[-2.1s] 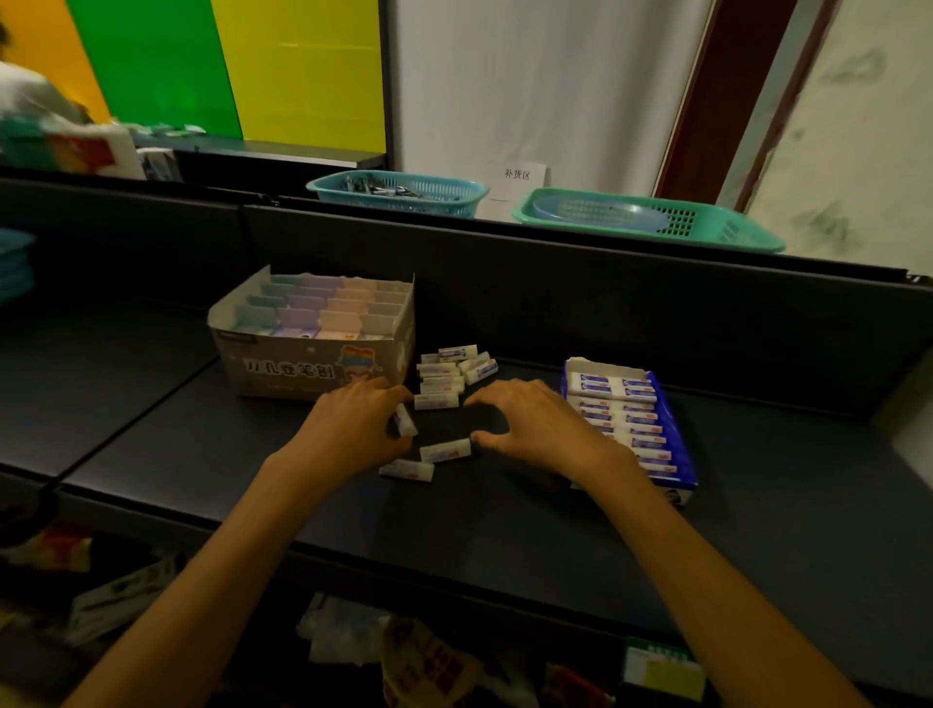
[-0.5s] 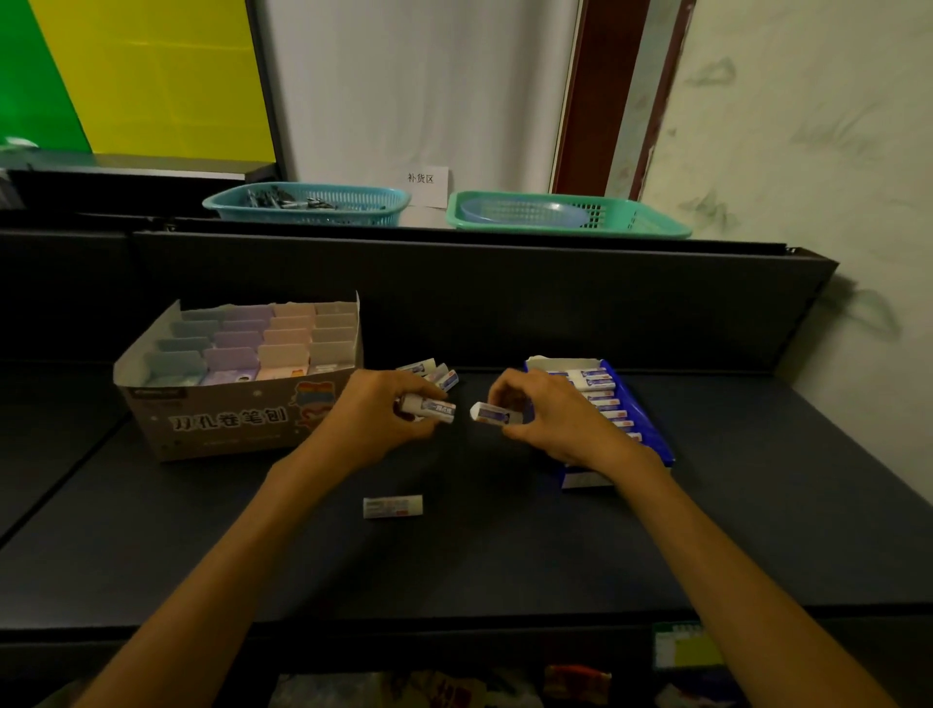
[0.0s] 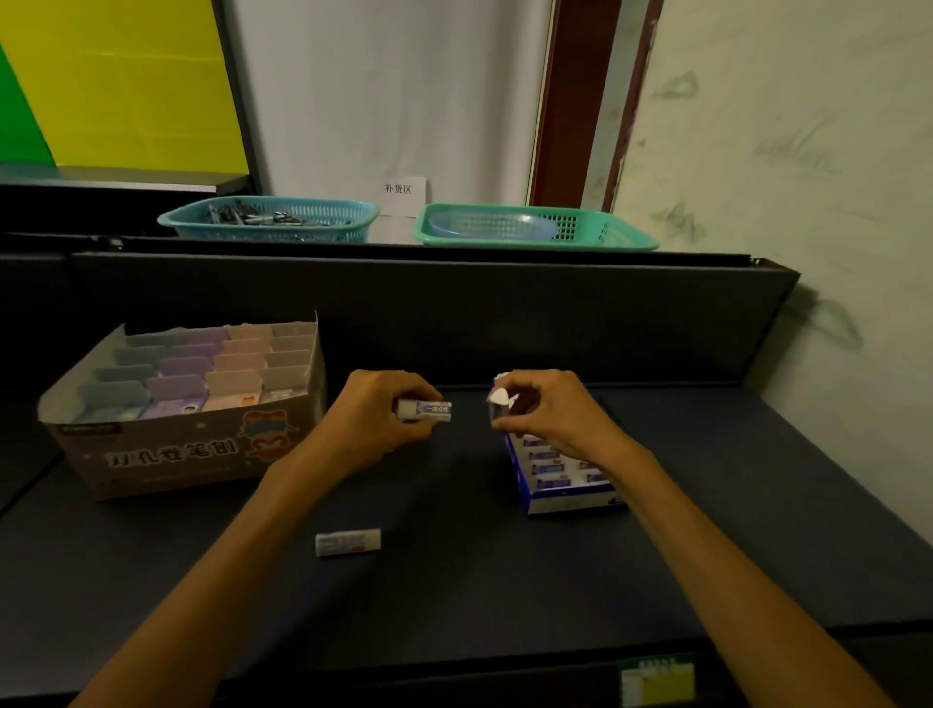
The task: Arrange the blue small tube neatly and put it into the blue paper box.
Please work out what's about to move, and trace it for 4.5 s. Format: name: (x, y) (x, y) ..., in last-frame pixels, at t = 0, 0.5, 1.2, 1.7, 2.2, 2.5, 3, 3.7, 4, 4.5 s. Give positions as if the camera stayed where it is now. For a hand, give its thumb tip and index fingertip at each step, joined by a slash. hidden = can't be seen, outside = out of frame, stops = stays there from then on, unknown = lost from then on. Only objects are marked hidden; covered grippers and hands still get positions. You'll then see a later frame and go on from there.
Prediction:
small white and blue tube: (424, 410) (482, 393) (529, 399) (528, 412) stops
small white and blue tube: (501, 400) (561, 385) (571, 391) (571, 408) stops
left hand: (431, 422)/(441, 392) (493, 404)/(501, 371) (540, 405)/(544, 383) (539, 413)/(541, 391) (543, 410)/(543, 394) (542, 413)/(541, 399) (493, 397)/(483, 360) (377, 455)/(372, 402) (360, 482)/(356, 429) (339, 499)/(343, 447)
right hand: (495, 425)/(487, 398) (556, 395)/(548, 374) (570, 406)/(561, 388) (569, 412)/(554, 397) (570, 412)/(555, 399) (569, 413)/(555, 401) (546, 399)/(536, 356) (431, 439)/(421, 390) (397, 480)/(385, 427) (362, 537)/(350, 517)

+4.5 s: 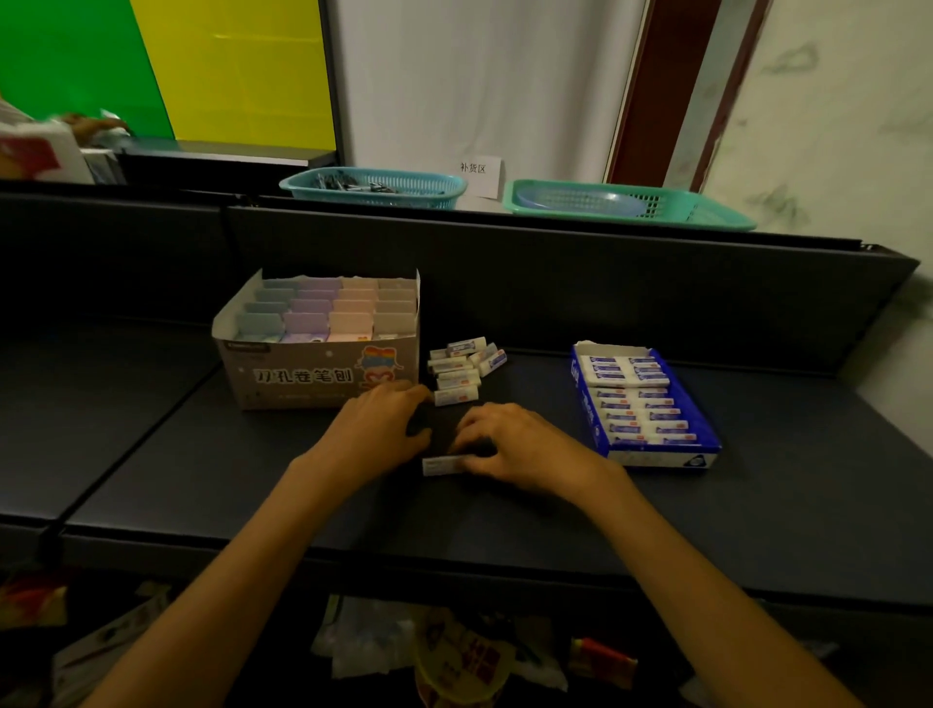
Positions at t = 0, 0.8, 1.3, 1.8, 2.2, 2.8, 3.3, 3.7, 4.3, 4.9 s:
small white and blue tube: (446, 466) (521, 425) (543, 401) (583, 381) (627, 357) (652, 362) (652, 378) (648, 389) stops
small white and blue tube: (456, 396) (466, 408) (486, 393) (525, 378) (555, 365) (605, 361) (617, 381) stops
left hand: (436, 429)/(440, 387) (464, 411)/(473, 392) (483, 398)/(495, 377) (532, 388)/(544, 363) (564, 372)/(571, 344) (612, 371)/(617, 345) (617, 389)/(622, 364) (618, 391)/(618, 370) (623, 387)/(622, 373) (566, 371)/(556, 331)
right hand: (457, 461)/(445, 446) (525, 434)/(508, 407) (545, 416)/(534, 386) (585, 394)/(570, 365) (613, 375)/(620, 350) (650, 373)/(648, 353) (657, 385)/(649, 367) (652, 392)/(640, 373) (653, 392)/(637, 378) (619, 371)/(611, 333)

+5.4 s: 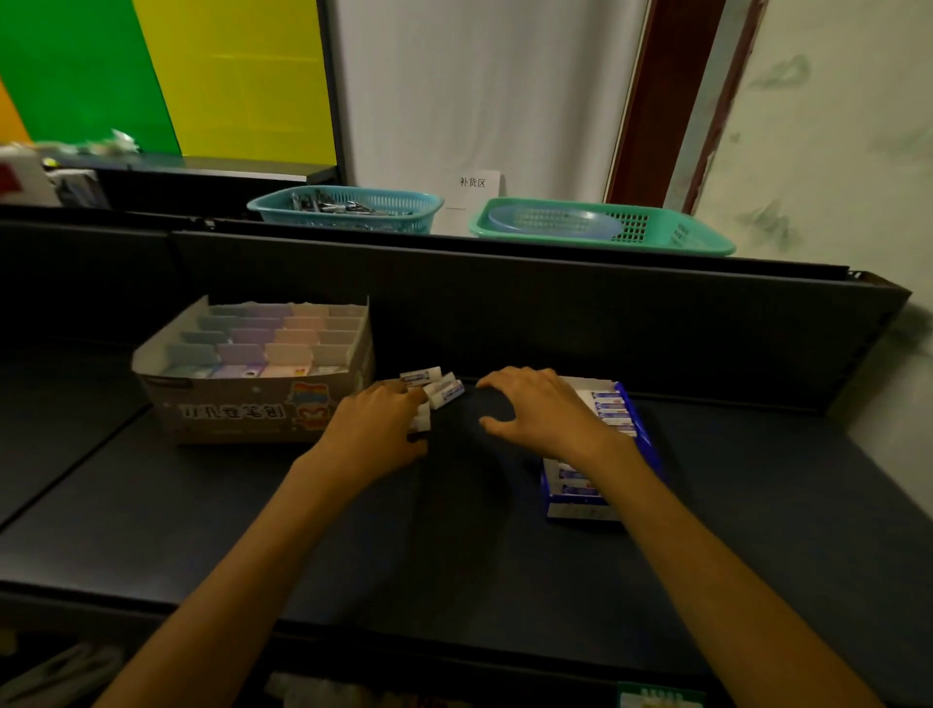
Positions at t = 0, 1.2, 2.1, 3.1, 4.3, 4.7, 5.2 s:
small white and blue tube: (421, 423) (404, 430) (440, 406) (538, 396) (573, 434) stops
small white and blue tube: (448, 393) (452, 406) (513, 397) (613, 403) (623, 431) (617, 441) (617, 440)
left hand: (431, 436)/(430, 384) (404, 449)/(409, 413) (450, 417)/(453, 393) (545, 405)/(556, 377) (582, 443)/(587, 415) stops
right hand: (479, 416)/(474, 371) (458, 412)/(439, 384) (513, 408)/(508, 385) (602, 411)/(601, 385) (622, 435)/(617, 413) (618, 446)/(606, 419) (616, 450)/(601, 428)

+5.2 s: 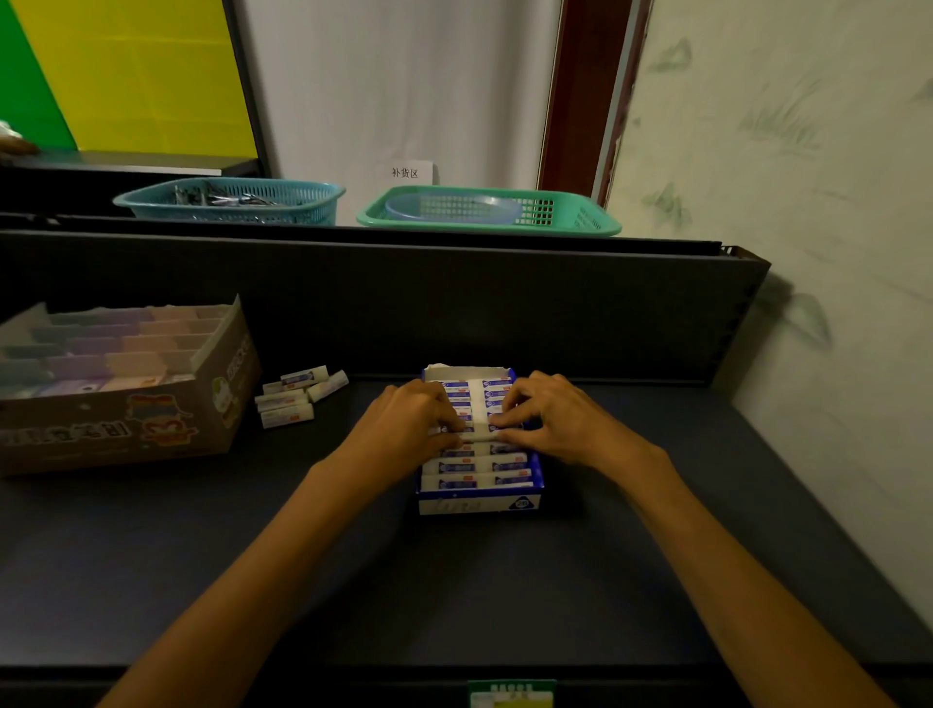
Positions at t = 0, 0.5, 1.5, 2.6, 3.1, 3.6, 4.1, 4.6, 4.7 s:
small white and blue tube: (287, 415) (287, 415) (287, 415) (287, 421) (285, 411) (310, 399) (351, 391) (398, 398) (404, 401)
small white and blue tube: (328, 385) (328, 385) (328, 385) (341, 403) (361, 406) (379, 395) (425, 379) (479, 394) (483, 397)
left hand: (462, 432)/(469, 410) (428, 419)/(424, 373) (296, 419)/(300, 371) (292, 425)/(307, 393) (291, 419)/(309, 393) (322, 414)/(326, 381) (362, 406)/(374, 382) (406, 409)/(416, 380) (413, 412)/(423, 383)
right hand: (500, 438)/(488, 416) (476, 418)/(470, 374) (351, 404)/(345, 364) (346, 404)/(326, 383) (354, 407)/(346, 393) (376, 399)/(364, 381) (424, 397)/(414, 372) (470, 411)/(463, 378) (476, 412)/(468, 384)

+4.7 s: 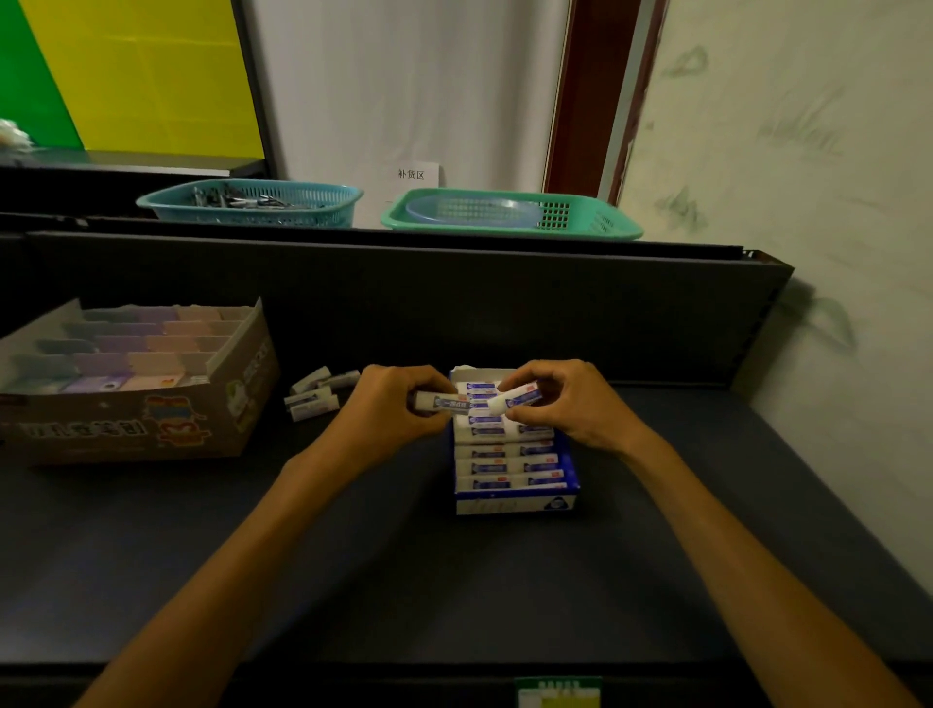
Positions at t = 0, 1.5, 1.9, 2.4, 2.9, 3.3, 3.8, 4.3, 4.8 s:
small white and blue tube: (442, 403) (484, 444) stops
small white and blue tube: (515, 399) (527, 442) (527, 443) (534, 438) stops
small white and blue tube: (338, 380) (338, 380) (338, 380) (338, 380) (338, 380) (338, 380) (342, 376) (364, 394) (376, 396)
left hand: (448, 414)/(457, 385) (490, 449)/(503, 426) (491, 449)/(505, 428) (457, 421)/(459, 382) (365, 417)/(357, 364) (335, 410)/(331, 364) (326, 408)/(331, 376) (326, 415)/(338, 385) (327, 414)/(340, 384)
right hand: (511, 413)/(503, 386) (535, 450)/(519, 427) (534, 454)/(520, 432) (512, 423)/(502, 391) (426, 407)/(420, 359) (385, 399)/(379, 357) (364, 397)/(340, 359) (373, 391)/(371, 382) (379, 399)/(366, 379)

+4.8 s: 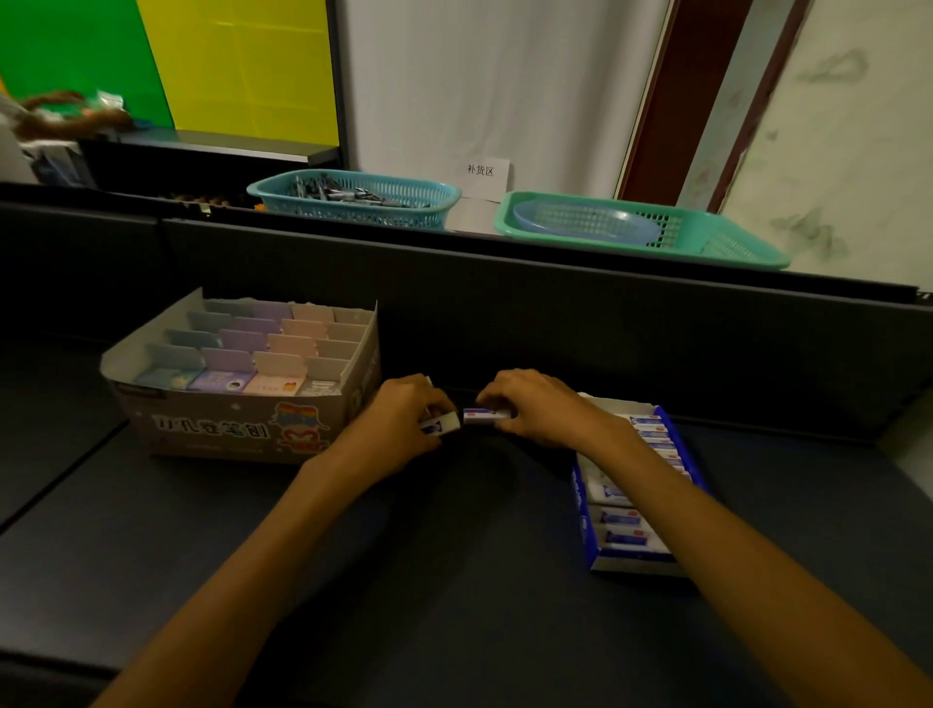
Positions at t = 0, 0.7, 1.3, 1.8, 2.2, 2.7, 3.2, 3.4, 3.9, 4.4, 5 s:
small white and blue tube: (440, 425) (503, 427) (558, 436) (605, 457) (625, 482) (626, 507) stops
small white and blue tube: (487, 416) (571, 421) (627, 427) (681, 461) (691, 477) (681, 499) (674, 514) stops
left hand: (440, 432)/(454, 401) (513, 443)/(521, 413) (564, 448)/(577, 416) (609, 469)/(621, 433) (628, 492)/(636, 453) (627, 513)/(635, 484) (623, 517)/(635, 493) (625, 516)/(636, 489) (632, 519)/(636, 494) (617, 490)/(617, 454) (494, 452)/(480, 403)
right hand: (491, 420)/(476, 397) (571, 434)/(559, 406) (622, 450)/(615, 417) (682, 477)/(673, 443) (694, 492)/(683, 455) (685, 512)/(674, 481) (688, 525)/(666, 488) (688, 527)/(665, 487) (687, 529)/(664, 497) (673, 499)/(654, 460) (561, 450)/(550, 396)

